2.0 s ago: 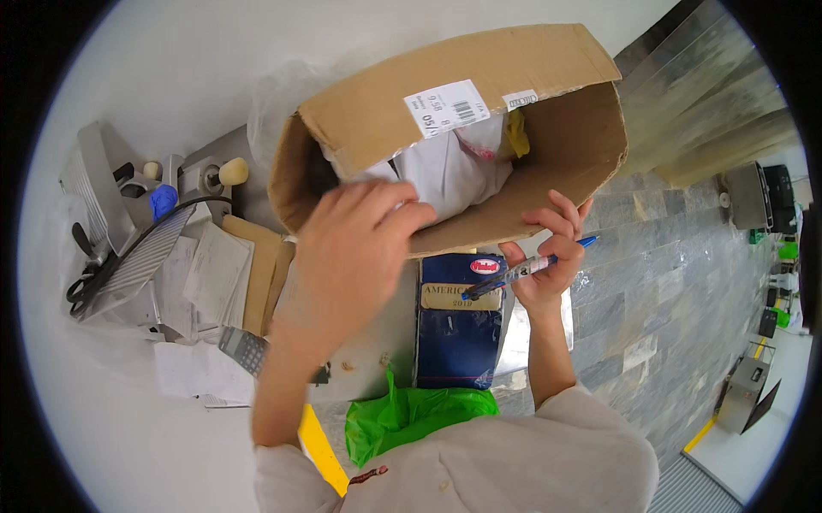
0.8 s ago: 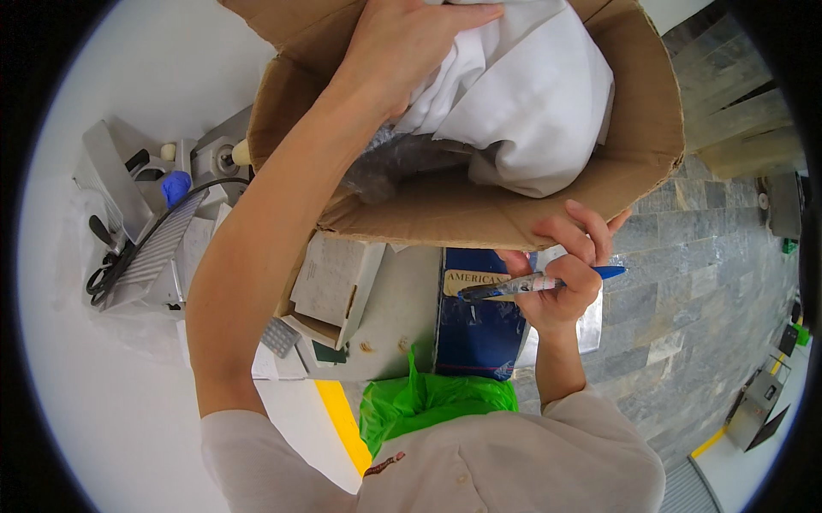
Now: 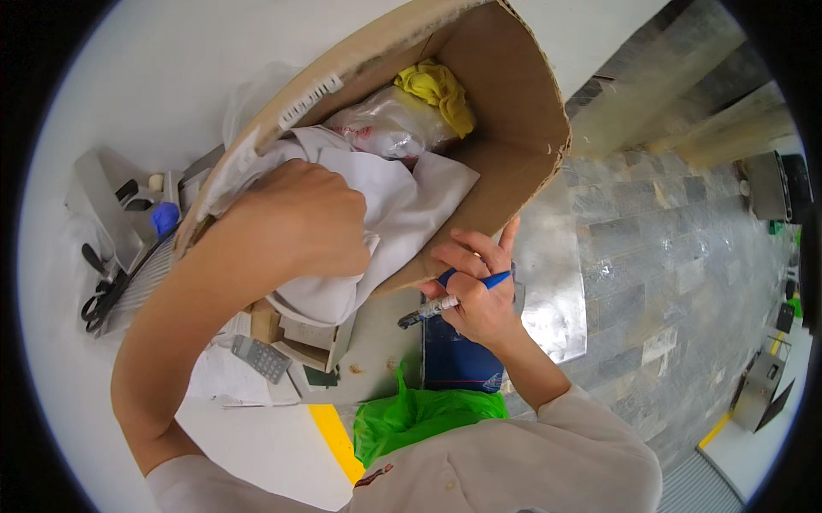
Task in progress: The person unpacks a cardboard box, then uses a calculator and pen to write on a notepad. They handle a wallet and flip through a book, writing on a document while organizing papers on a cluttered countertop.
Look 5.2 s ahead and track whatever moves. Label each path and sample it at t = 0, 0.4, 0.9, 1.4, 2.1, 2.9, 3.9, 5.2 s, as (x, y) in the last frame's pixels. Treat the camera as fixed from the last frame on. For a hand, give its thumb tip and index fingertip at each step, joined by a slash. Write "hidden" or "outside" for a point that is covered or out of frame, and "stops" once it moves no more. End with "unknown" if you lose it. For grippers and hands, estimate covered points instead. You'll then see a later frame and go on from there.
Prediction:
large brown cardboard box: (392, 154) (384, 114) (377, 129) (371, 140) stops
white cloth: (372, 218) (313, 108) (302, 55) stops
blue ballpoint pen: (452, 300) (409, 193) (382, 104) (344, 349) (298, 360) (294, 386) (295, 365) (316, 368)
left hand: (325, 244)/(319, 233) (197, 176)/(229, 111) (230, 445)/(214, 429) (281, 398)/(270, 385) (277, 366)/(267, 354) (276, 369)/(267, 357) (265, 391)/(248, 386) (276, 382)/(250, 381)
right hand: (423, 284)/(457, 284) (378, 166)/(402, 164) (352, 101)/(379, 74) (318, 337)/(332, 337) (300, 361)/(283, 351) (295, 381)/(283, 379) (291, 363)/(287, 358) (314, 366)/(294, 356)

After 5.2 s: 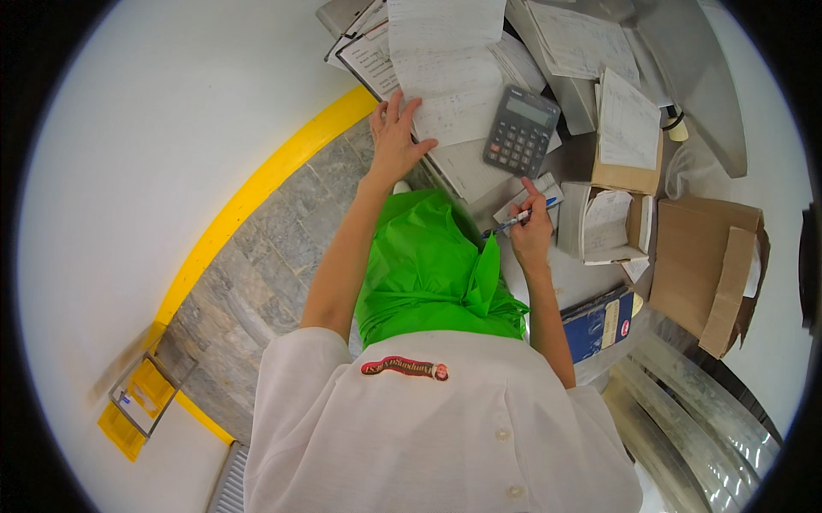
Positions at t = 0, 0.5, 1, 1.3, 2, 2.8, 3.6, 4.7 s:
blue ballpoint pen: (520, 217) (515, 214) (511, 212) (509, 208) (506, 201) (516, 201) (507, 193) (520, 204)
right hand: (514, 210)/(526, 186) (511, 206)/(522, 179) (508, 208)/(518, 182) (508, 206)/(515, 183) (508, 202)/(515, 165) (518, 205)/(528, 172) (511, 194)/(514, 179) (525, 206)/(530, 187)

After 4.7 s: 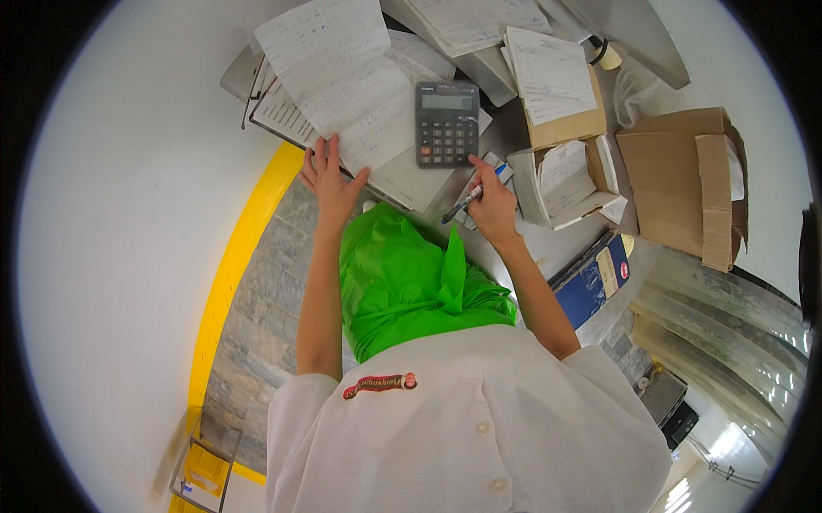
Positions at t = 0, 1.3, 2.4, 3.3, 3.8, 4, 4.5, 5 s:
blue ballpoint pen: (473, 194) (474, 181) (465, 189) (451, 195) (438, 198) (472, 196) (438, 186) (401, 129)
right hand: (478, 193)/(476, 173) (477, 181)/(474, 147) (467, 189)/(460, 156) (452, 195)/(440, 162) (443, 196)/(432, 161) (472, 196)/(470, 161) (405, 170)/(403, 176) (367, 120)/(374, 129)

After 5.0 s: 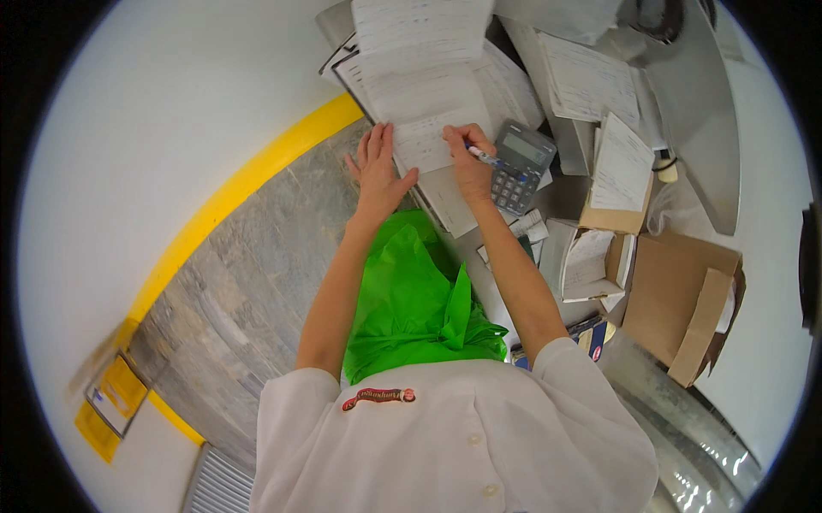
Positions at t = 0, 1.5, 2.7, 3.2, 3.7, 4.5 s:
blue ballpoint pen: (474, 151) (484, 162) (491, 155) (467, 176) (476, 168) (497, 157)
creased handwritten paper sheet: (424, 77) (424, 77) (424, 77) (438, 96) (447, 98) (447, 93)
right hand: (448, 128)/(447, 138) (440, 141)/(449, 155) (472, 128)/(461, 134) (434, 158)/(440, 166) (447, 148)/(452, 158) (480, 130)/(479, 143)

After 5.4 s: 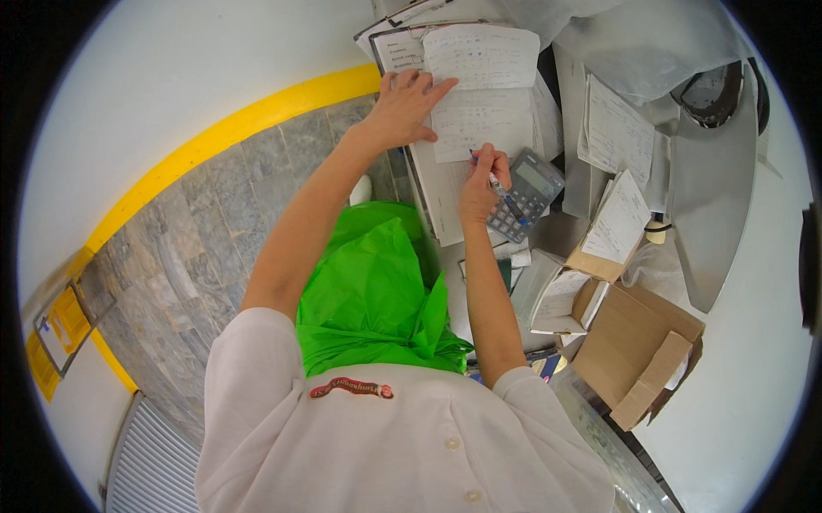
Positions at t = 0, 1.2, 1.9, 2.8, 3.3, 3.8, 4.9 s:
blue ballpoint pen: (497, 185) (500, 168) (484, 159) (482, 158) (484, 159) (500, 183) (477, 178)
right hand: (482, 145)/(473, 156) (497, 141)/(487, 148) (457, 128)/(460, 148) (456, 129)/(459, 148) (459, 129)/(463, 147) (502, 157)/(485, 163) (448, 146)/(451, 165)

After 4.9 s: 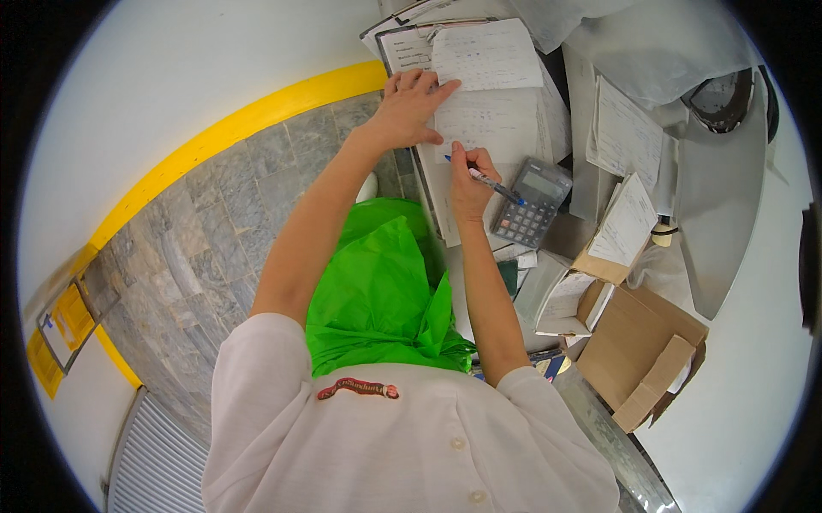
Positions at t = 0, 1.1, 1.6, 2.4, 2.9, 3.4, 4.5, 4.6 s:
blue ballpoint pen: (484, 178) (479, 178) (486, 180) (499, 179) (512, 185) (488, 180) stops
right hand: (456, 145)/(458, 164) (452, 147)/(455, 162) (457, 147)/(460, 163) (474, 145)/(471, 164) (493, 147)/(490, 164) (460, 147)/(463, 164) stops

